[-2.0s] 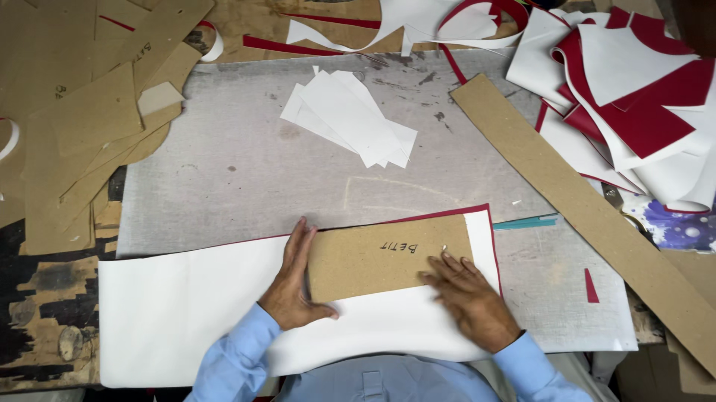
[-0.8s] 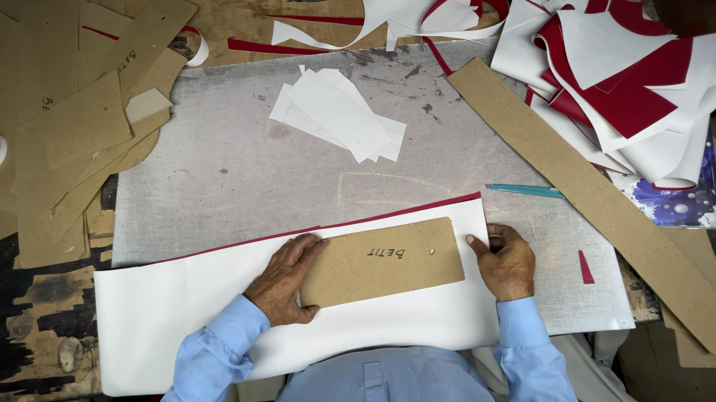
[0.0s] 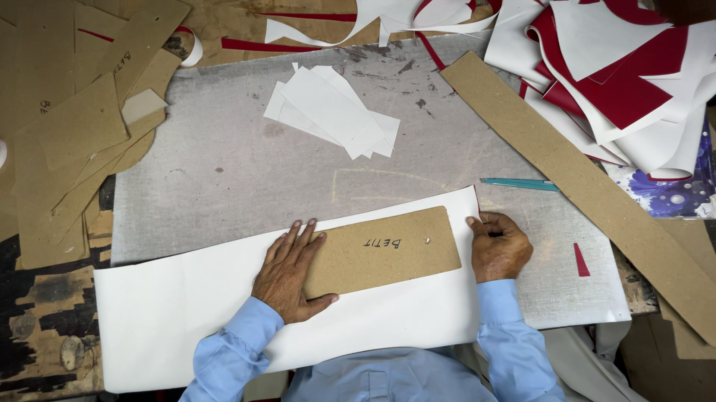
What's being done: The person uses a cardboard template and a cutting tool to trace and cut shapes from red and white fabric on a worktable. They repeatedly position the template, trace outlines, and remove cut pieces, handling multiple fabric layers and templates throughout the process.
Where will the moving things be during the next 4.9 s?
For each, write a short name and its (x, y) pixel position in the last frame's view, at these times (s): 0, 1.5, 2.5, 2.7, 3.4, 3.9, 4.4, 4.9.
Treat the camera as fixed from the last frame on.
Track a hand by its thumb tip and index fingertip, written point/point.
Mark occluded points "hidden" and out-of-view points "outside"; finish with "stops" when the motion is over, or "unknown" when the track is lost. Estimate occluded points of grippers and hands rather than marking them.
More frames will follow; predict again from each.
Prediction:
rectangular cardboard template marked BETIT: (380, 252) (390, 243) (386, 242) (386, 243) (363, 253) (361, 248) (359, 251) (365, 241)
long white fabric sheet with red backing: (285, 299) (290, 303) (297, 307) (298, 308) (294, 289) stops
teal cutting knife: (520, 183) (520, 183) (520, 183) (520, 183) (471, 195) (190, 249) (184, 237) (285, 266)
left hand: (334, 300)/(320, 233) (336, 292)/(318, 236) (330, 293)/(312, 232) (330, 292)/(317, 238) (342, 295)/(354, 255) (348, 291)/(351, 246) (347, 296)/(351, 250) (327, 259)/(347, 242)
right hand: (469, 223)/(480, 221) (463, 261)/(467, 243) (455, 258)/(458, 249) (454, 258)/(457, 250) (466, 177)/(471, 171) (298, 261)/(272, 277) (292, 253)/(269, 263) (357, 255)/(338, 250)

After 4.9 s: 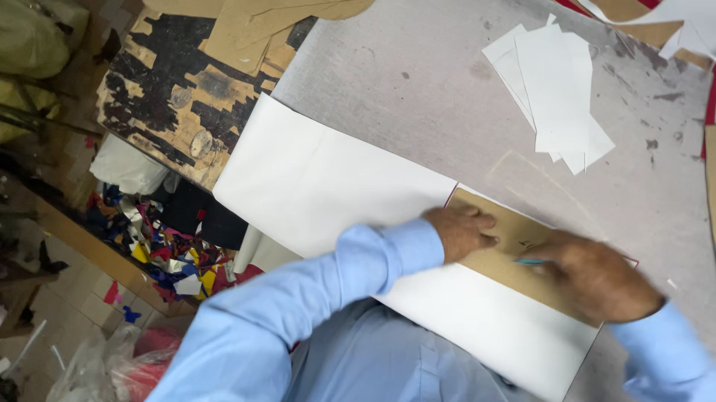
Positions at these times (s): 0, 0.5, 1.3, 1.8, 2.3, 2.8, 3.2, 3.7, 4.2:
rectangular cardboard template marked BETIT: (526, 255) (548, 261) (561, 265) (555, 264) (562, 265) (580, 267) (586, 265) (587, 275) (409, 209)
teal cutting knife: (537, 262) (521, 288) (635, 277) (551, 219) outside (693, 291) (691, 306) (692, 369) (652, 302)
left hand: (474, 245)/(501, 242) (547, 246)/(521, 216) (486, 262)/(518, 253) (477, 275)/(499, 256) (505, 283)/(497, 260) (558, 282)/(608, 263) (560, 284)/(614, 261) (586, 267)/(642, 243) (405, 227)/(435, 213)
right hand: (526, 268)/(507, 250) (462, 264)/(454, 252) (635, 291)/(629, 272) (519, 220)/(513, 204) outside (681, 300)/(696, 286) (680, 309)/(690, 292) (688, 385)/(685, 365) (611, 281)/(646, 278)

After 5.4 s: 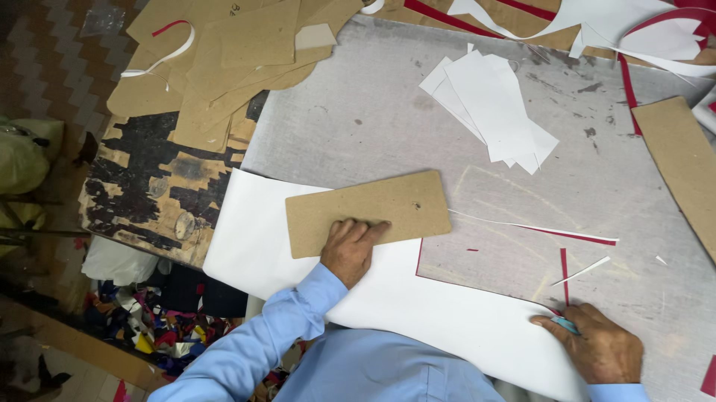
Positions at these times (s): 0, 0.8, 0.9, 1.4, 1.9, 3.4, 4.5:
rectangular cardboard template marked BETIT: (368, 213) (414, 229) (414, 230) (414, 235) (422, 238) (406, 229) (433, 253)
long white fabric sheet with red backing: (397, 290) (485, 318) (473, 321) stops
teal cutting knife: (566, 325) (651, 311) (558, 308) (483, 297) (489, 296) (426, 205) (393, 282)
left hand: (368, 241)/(386, 223) (398, 266)/(430, 252) (396, 274)/(427, 259) (350, 263)/(351, 210) (352, 261)/(356, 212) (360, 250)/(370, 223) (353, 245)/(404, 232)
right hand: (539, 320)/(562, 312) (619, 320)/(661, 301) (530, 304)/(553, 272) (474, 281)/(488, 262) (480, 281)/(493, 269) (407, 207)/(392, 193) (382, 285)/(371, 274)

